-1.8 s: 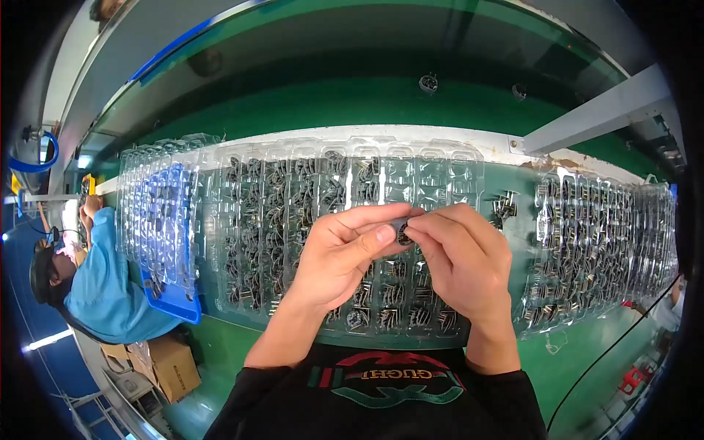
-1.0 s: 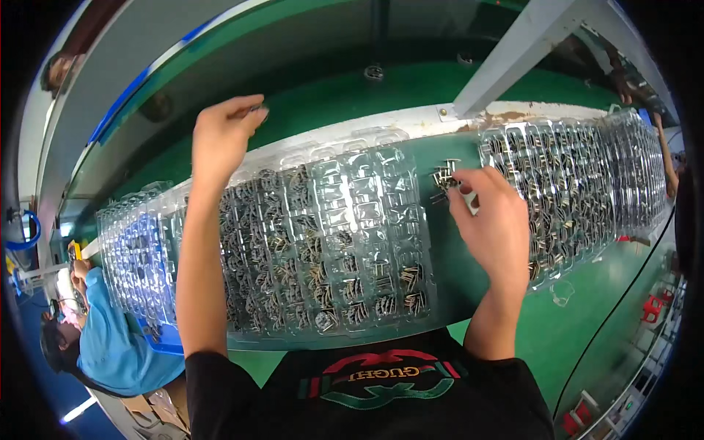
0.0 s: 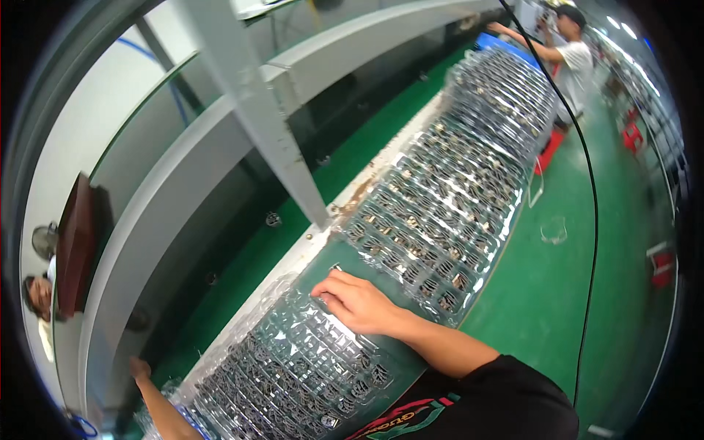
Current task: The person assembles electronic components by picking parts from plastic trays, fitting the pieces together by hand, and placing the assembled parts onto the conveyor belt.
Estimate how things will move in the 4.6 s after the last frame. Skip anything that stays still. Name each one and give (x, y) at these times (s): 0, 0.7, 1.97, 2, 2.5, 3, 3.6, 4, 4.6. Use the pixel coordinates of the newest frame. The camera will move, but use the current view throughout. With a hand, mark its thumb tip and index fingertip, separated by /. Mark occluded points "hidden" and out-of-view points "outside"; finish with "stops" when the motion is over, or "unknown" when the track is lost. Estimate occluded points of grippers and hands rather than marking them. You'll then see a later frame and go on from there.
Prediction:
round gray socket housing: hidden hidden (282, 358) (283, 358) (283, 357) (288, 360) (193, 347) (170, 313) (195, 292)
left hand: (141, 358)/(139, 360) (210, 379)/(203, 370) (264, 378)/(254, 350) (266, 378)/(255, 350) (272, 375)/(253, 349) (281, 379)/(257, 359) (224, 334)/(218, 325) (183, 292)/(182, 294) (146, 357)/(143, 359)
right hand: (327, 296)/(319, 292) (307, 319)/(303, 311) (266, 354)/(253, 353) (266, 355)/(253, 353) (266, 354)/(257, 350) (271, 359)/(256, 356) (337, 289)/(337, 280) (343, 284)/(330, 277) (316, 323)/(311, 312)

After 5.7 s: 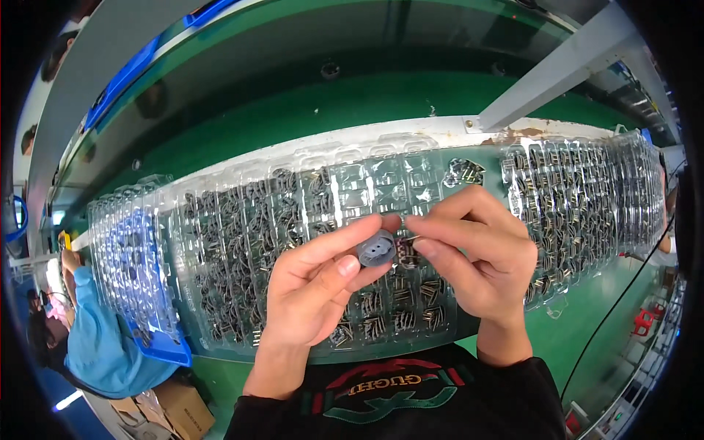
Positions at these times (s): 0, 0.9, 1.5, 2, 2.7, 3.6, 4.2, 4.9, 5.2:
round gray socket housing: (376, 250) (352, 252) (235, 108) (471, 74) stops
round gray socket housing: (136, 165) (136, 165) (136, 165) (188, 148) (260, 133) (351, 256) (281, 162) (370, 92) (370, 92)
small circuit board with metal pins: hidden hidden hidden hidden (414, 221) (372, 249) hidden hidden hidden
left hand: (354, 264)/(367, 212) (354, 262)/(362, 230) (247, 108)/(242, 105) (174, 139)/(168, 134) (272, 140)/(273, 123) (375, 269)/(365, 206) (280, 162)/(284, 139) (150, 138)/(147, 135) (148, 161)/(146, 149)
right hand: (418, 246)/(413, 220) (392, 274)/(373, 242) (485, 194)/(479, 172) (473, 196)/(471, 177) (418, 217)/(421, 201) (397, 253)/(384, 234) (490, 178)/(484, 151) (495, 173)/(480, 157) (477, 173)/(468, 162)

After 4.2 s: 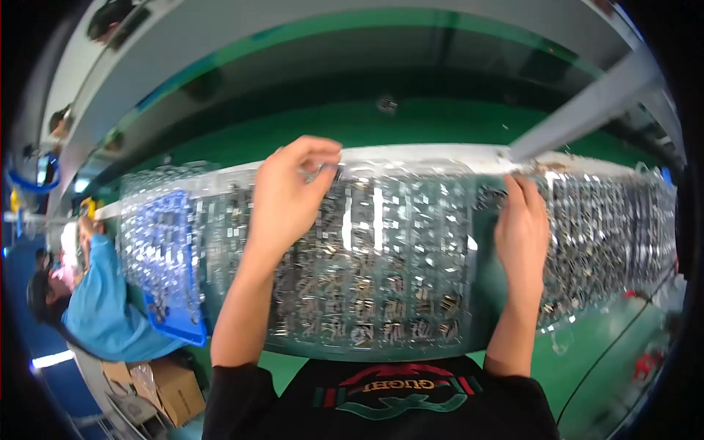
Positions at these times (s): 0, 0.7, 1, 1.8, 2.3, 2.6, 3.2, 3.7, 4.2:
round gray socket housing: (333, 172) (411, 120) stops
round gray socket housing: hidden hidden hidden (370, 246) (388, 260) (391, 270) (363, 263) (310, 115) (404, 100)
small circuit board with metal pins: hidden hidden hidden (422, 252) (408, 256) (385, 266) hidden hidden hidden
left hand: (325, 171)/(330, 151) (195, 129)/(191, 127) (188, 151)/(187, 139) (370, 250)/(384, 223) (392, 278)/(390, 231) (387, 285)/(385, 236) (362, 268)/(367, 236) (294, 115)/(293, 105) (213, 160)/(211, 154)
right hand: (508, 205)/(505, 180) (513, 201)/(501, 186) (497, 200)/(489, 189) (427, 247)/(423, 232) (414, 254)/(417, 240) (401, 265)/(397, 252) (401, 278)/(380, 243) (502, 205)/(500, 184) (513, 207)/(501, 198)

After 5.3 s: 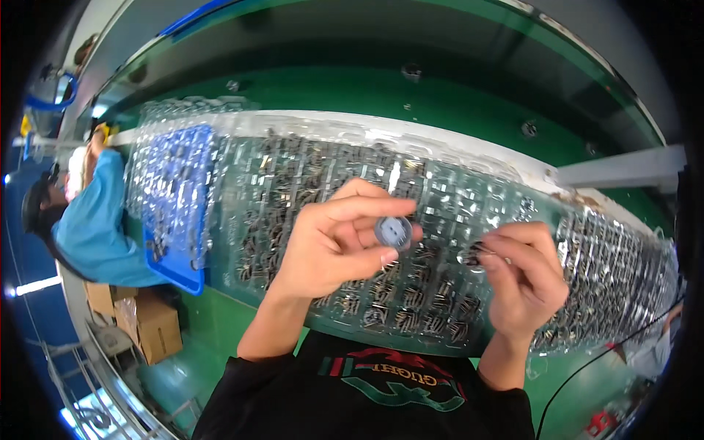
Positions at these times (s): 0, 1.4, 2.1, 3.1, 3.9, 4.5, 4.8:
round gray socket housing: (393, 231) (414, 98) (512, 109) stops
round gray socket housing: hidden hidden hidden hidden (457, 267) (475, 256) (532, 212)
small circuit board with metal pins: hidden hidden hidden (541, 215) (458, 266) hidden hidden
left hand: (388, 255)/(402, 199) (425, 101)/(429, 90) (194, 121)/(194, 116) (177, 178)/(174, 170) (438, 285)/(459, 243) (442, 265)/(460, 233) (462, 190)/(471, 176)
right hand: (480, 251)/(491, 237) (543, 220)/(545, 208) (539, 220)/(538, 211) (550, 219)/(549, 208) (464, 273)/(472, 258) (462, 255)/(469, 245) (534, 231)/(540, 210)

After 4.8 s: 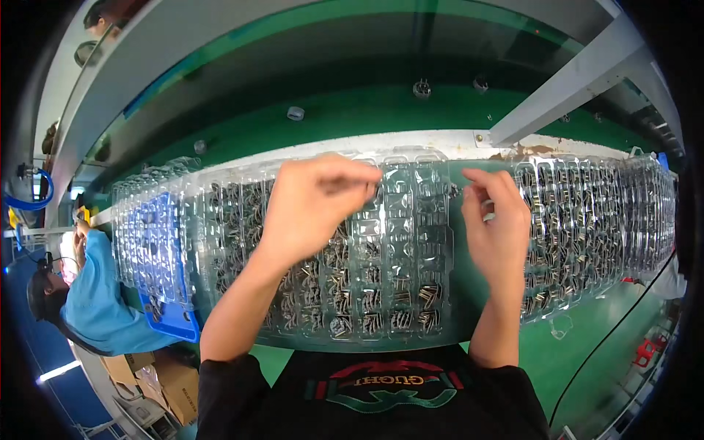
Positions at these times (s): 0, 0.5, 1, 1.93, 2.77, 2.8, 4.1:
round gray socket housing: (372, 190) (375, 88) (393, 87) stops
round gray socket housing: (295, 113) (312, 108) (328, 104) (367, 239) (375, 250) (375, 251) (285, 108)
small circuit board with metal pins: (454, 191) (448, 196) (446, 205) (382, 247) (374, 244) (373, 245) hidden
left hand: (369, 189)/(375, 173) (364, 86)/(358, 77) (331, 113)/(336, 97) (354, 263)/(353, 217) (369, 271)/(368, 227) (369, 272)/(367, 229) (287, 104)/(282, 92)
right hand: (466, 200)/(462, 177) (459, 200)/(457, 193) (455, 211)/(454, 203) (401, 236)/(395, 223) (394, 241)/(390, 223) (393, 243)/(389, 224) (403, 233)/(383, 215)

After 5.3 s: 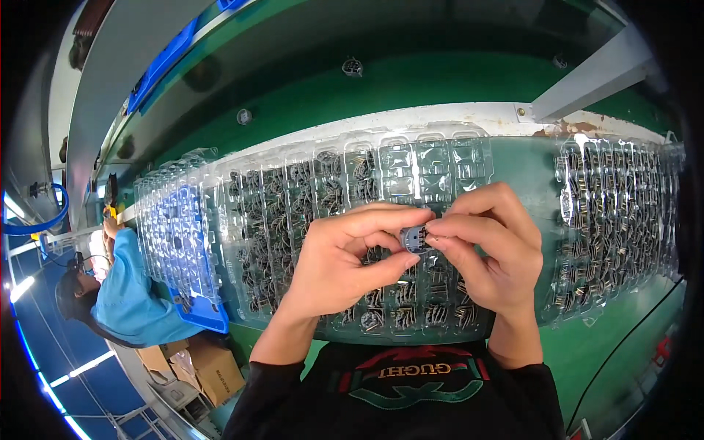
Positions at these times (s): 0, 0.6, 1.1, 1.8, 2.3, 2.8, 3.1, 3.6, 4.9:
round gray socket housing: (414, 238) (404, 242) (373, 126) (492, 73) stops
round gray socket housing: (244, 115) (244, 115) (244, 115) (288, 125) (315, 133) (443, 218) (533, 241) (524, 248) (345, 113)
small circuit board with metal pins: hidden hidden hidden hidden hidden (412, 214) (470, 225) (454, 231) hidden
left hand: (409, 262)/(420, 213) (407, 258)/(419, 213) (368, 128)/(369, 111) (300, 97)/(300, 78) (296, 141)/(295, 110) (374, 227)/(374, 175) (436, 242)/(443, 182) (437, 253)/(449, 197) (342, 114)/(339, 95)
right hand: (434, 239)/(435, 220) (422, 235)/(422, 224) (431, 248)/(421, 236) (398, 251)/(403, 242) (387, 245)/(391, 235) (431, 242)/(430, 234) (474, 226)/(483, 209) (464, 230)/(480, 222) (413, 262)/(414, 253)

